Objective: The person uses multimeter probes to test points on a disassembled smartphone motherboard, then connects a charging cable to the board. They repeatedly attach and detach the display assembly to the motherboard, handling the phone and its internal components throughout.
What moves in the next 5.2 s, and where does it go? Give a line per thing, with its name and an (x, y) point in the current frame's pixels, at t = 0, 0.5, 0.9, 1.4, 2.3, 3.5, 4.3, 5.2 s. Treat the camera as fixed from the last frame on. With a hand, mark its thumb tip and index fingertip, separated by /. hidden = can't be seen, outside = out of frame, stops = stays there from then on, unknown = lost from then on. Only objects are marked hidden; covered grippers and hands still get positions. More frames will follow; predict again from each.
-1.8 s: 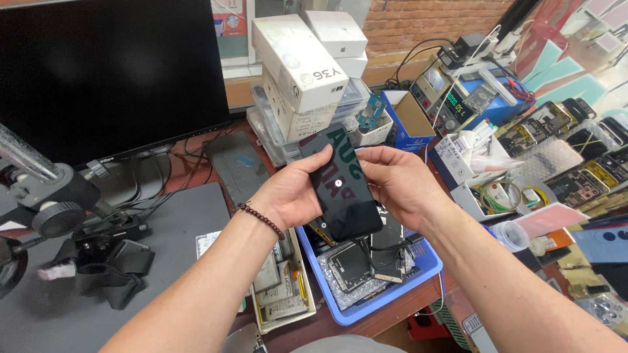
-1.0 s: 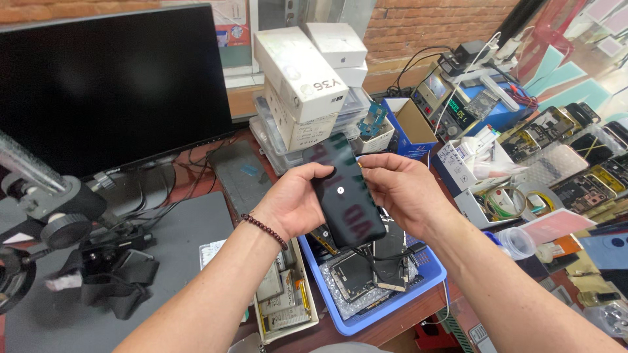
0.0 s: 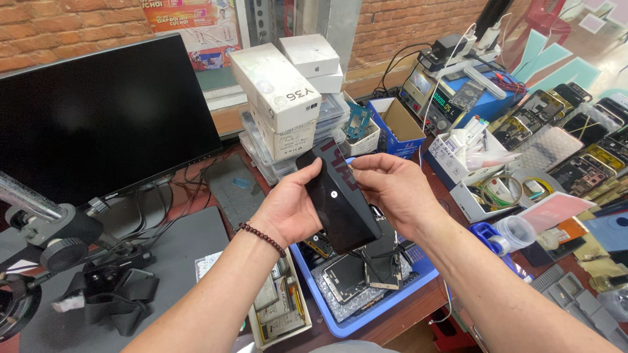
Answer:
smartphone with exposed battery and motherboard: (337, 195) (339, 196) (337, 195) (338, 195) (340, 193) (340, 196) (320, 158) (338, 162)
left hand: (318, 160)/(337, 165) (320, 161)/(339, 164) (318, 161)/(337, 164) (318, 160)/(338, 164) (320, 158)/(340, 163) (320, 160)/(341, 165) (282, 121)/(314, 132) (318, 149)/(332, 145)
right hand: (357, 172)/(353, 165) (358, 173)/(356, 165) (358, 172)/(353, 165) (357, 172)/(355, 164) (359, 170)/(356, 161) (360, 174)/(357, 163) (343, 190)/(332, 195) (358, 189)/(354, 194)

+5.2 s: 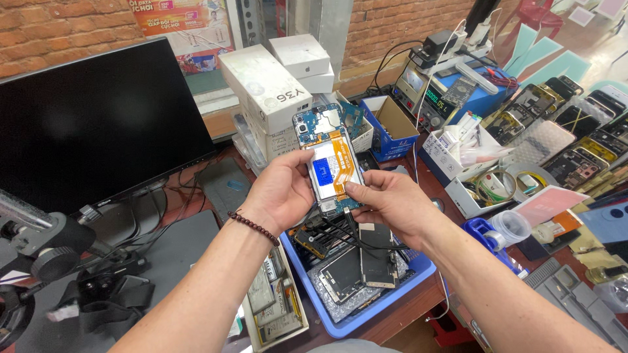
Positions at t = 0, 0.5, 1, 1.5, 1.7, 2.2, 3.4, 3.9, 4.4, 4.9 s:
left hand: (309, 148)/(323, 143) (312, 151)/(325, 145) (310, 145)/(329, 144) (314, 146)/(333, 143) (312, 143)/(332, 140) (315, 141)/(335, 138) (312, 151)/(328, 148) (322, 162)/(325, 143) (324, 166)/(329, 144) (311, 148)/(326, 145)
right hand: (350, 187)/(346, 191) (350, 187)/(346, 191) (345, 174)/(352, 148) (341, 167)/(344, 154) (340, 167)/(347, 147) (342, 166)/(345, 154) (333, 171)/(337, 169) (334, 178)/(342, 163) (340, 177)/(345, 174) (340, 178)/(346, 174)

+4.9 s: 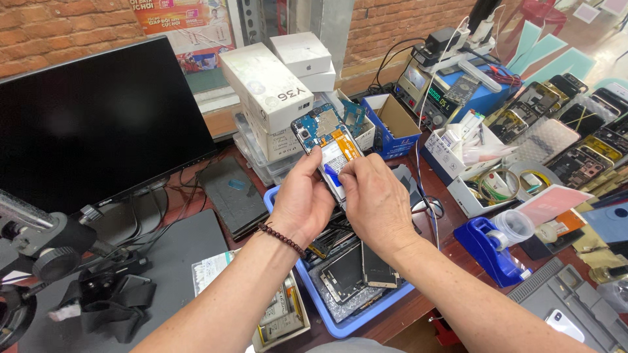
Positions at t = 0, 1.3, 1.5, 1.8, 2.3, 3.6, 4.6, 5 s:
smartphone with exposed battery and motherboard: (333, 157) (338, 161) (338, 162) (338, 162) (339, 165) (339, 168) (337, 161) (339, 161)
left hand: (313, 147)/(328, 144) (330, 171)/(341, 144) (330, 171)/(340, 147) (331, 172)/(343, 146) (331, 174)/(343, 150) (336, 172)/(344, 153) (310, 148)/(333, 145) (321, 150)/(336, 146)
right hand: (343, 178)/(349, 174) (356, 160)/(365, 142) (356, 159)/(365, 141) (357, 160)/(363, 142) (363, 160)/(364, 147) (356, 172)/(363, 153) (340, 188)/(342, 179) (337, 192)/(339, 179)

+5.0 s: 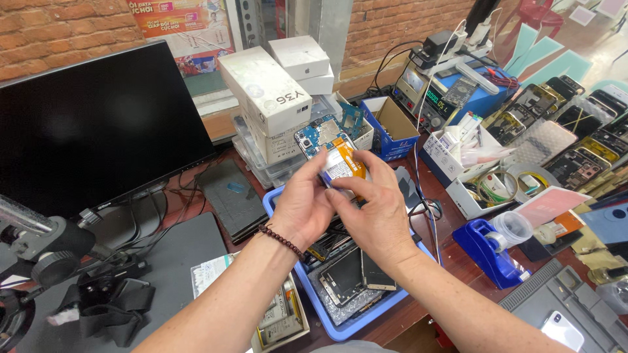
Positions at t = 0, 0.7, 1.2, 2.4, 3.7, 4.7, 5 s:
left hand: (319, 153)/(334, 149) (342, 171)/(346, 155) (340, 174)/(346, 160) (331, 164)/(338, 150) (333, 169)/(338, 151) (324, 175)/(339, 145) (328, 169)/(339, 147)
right hand: (335, 195)/(337, 182) (356, 152)/(362, 112) (358, 159)/(353, 129) (349, 178)/(367, 150) (356, 196)/(360, 192) (361, 186)/(366, 182) (361, 185)/(365, 182)

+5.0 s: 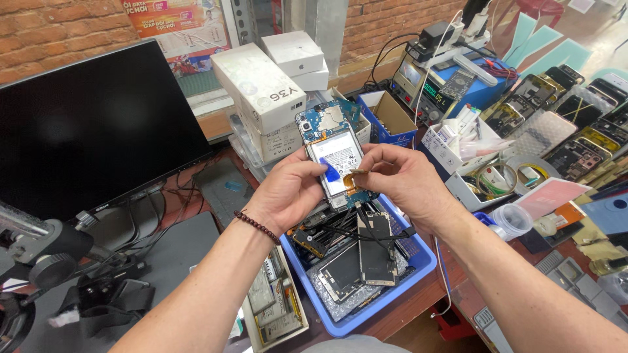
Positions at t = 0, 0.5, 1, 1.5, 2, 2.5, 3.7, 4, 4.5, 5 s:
smartphone with exposed battery and motherboard: (336, 157) (335, 157) (335, 160) (332, 164) (339, 169) (337, 169) (354, 176) (346, 181) stops
left hand: (325, 164)/(335, 142) (324, 163)/(334, 143) (325, 164)/(334, 146) (327, 163)/(332, 151) (338, 180)/(340, 157) (344, 180)/(342, 160) (355, 182)/(357, 167) (349, 164)/(351, 165) (350, 170)/(353, 169) (347, 163)/(351, 166)
right hand: (358, 179)/(362, 176) (357, 179)/(362, 175) (357, 180)/(361, 176) (354, 184)/(360, 182) (358, 186)/(360, 177) (358, 183)/(359, 176) (365, 144)/(365, 134) (357, 154)/(357, 142) stops

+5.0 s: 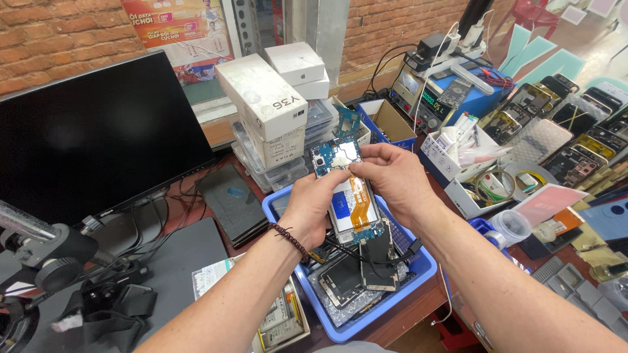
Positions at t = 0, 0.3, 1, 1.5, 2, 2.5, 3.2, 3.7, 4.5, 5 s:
smartphone with exposed battery and motherboard: (345, 189) (345, 191) (345, 197) (349, 196) (347, 196) (352, 197) (328, 182) (339, 183) (325, 184) (327, 185)
left hand: (346, 171)/(350, 173) (344, 170)/(349, 172) (346, 174)/(347, 174) (350, 175)/(353, 178) (348, 179)/(352, 175) (354, 187)/(356, 177) (326, 175)/(327, 166) (333, 183)/(337, 175) (314, 184)/(321, 178) (314, 183)/(322, 179)
right hand: (355, 165)/(354, 152) (357, 170)/(354, 154) (352, 169)/(351, 161) (354, 168)/(351, 162) (354, 167)/(352, 160) (355, 172)/(355, 164) (346, 182)/(340, 183) (358, 183)/(350, 185) (347, 179)/(337, 187) (348, 177)/(338, 186)

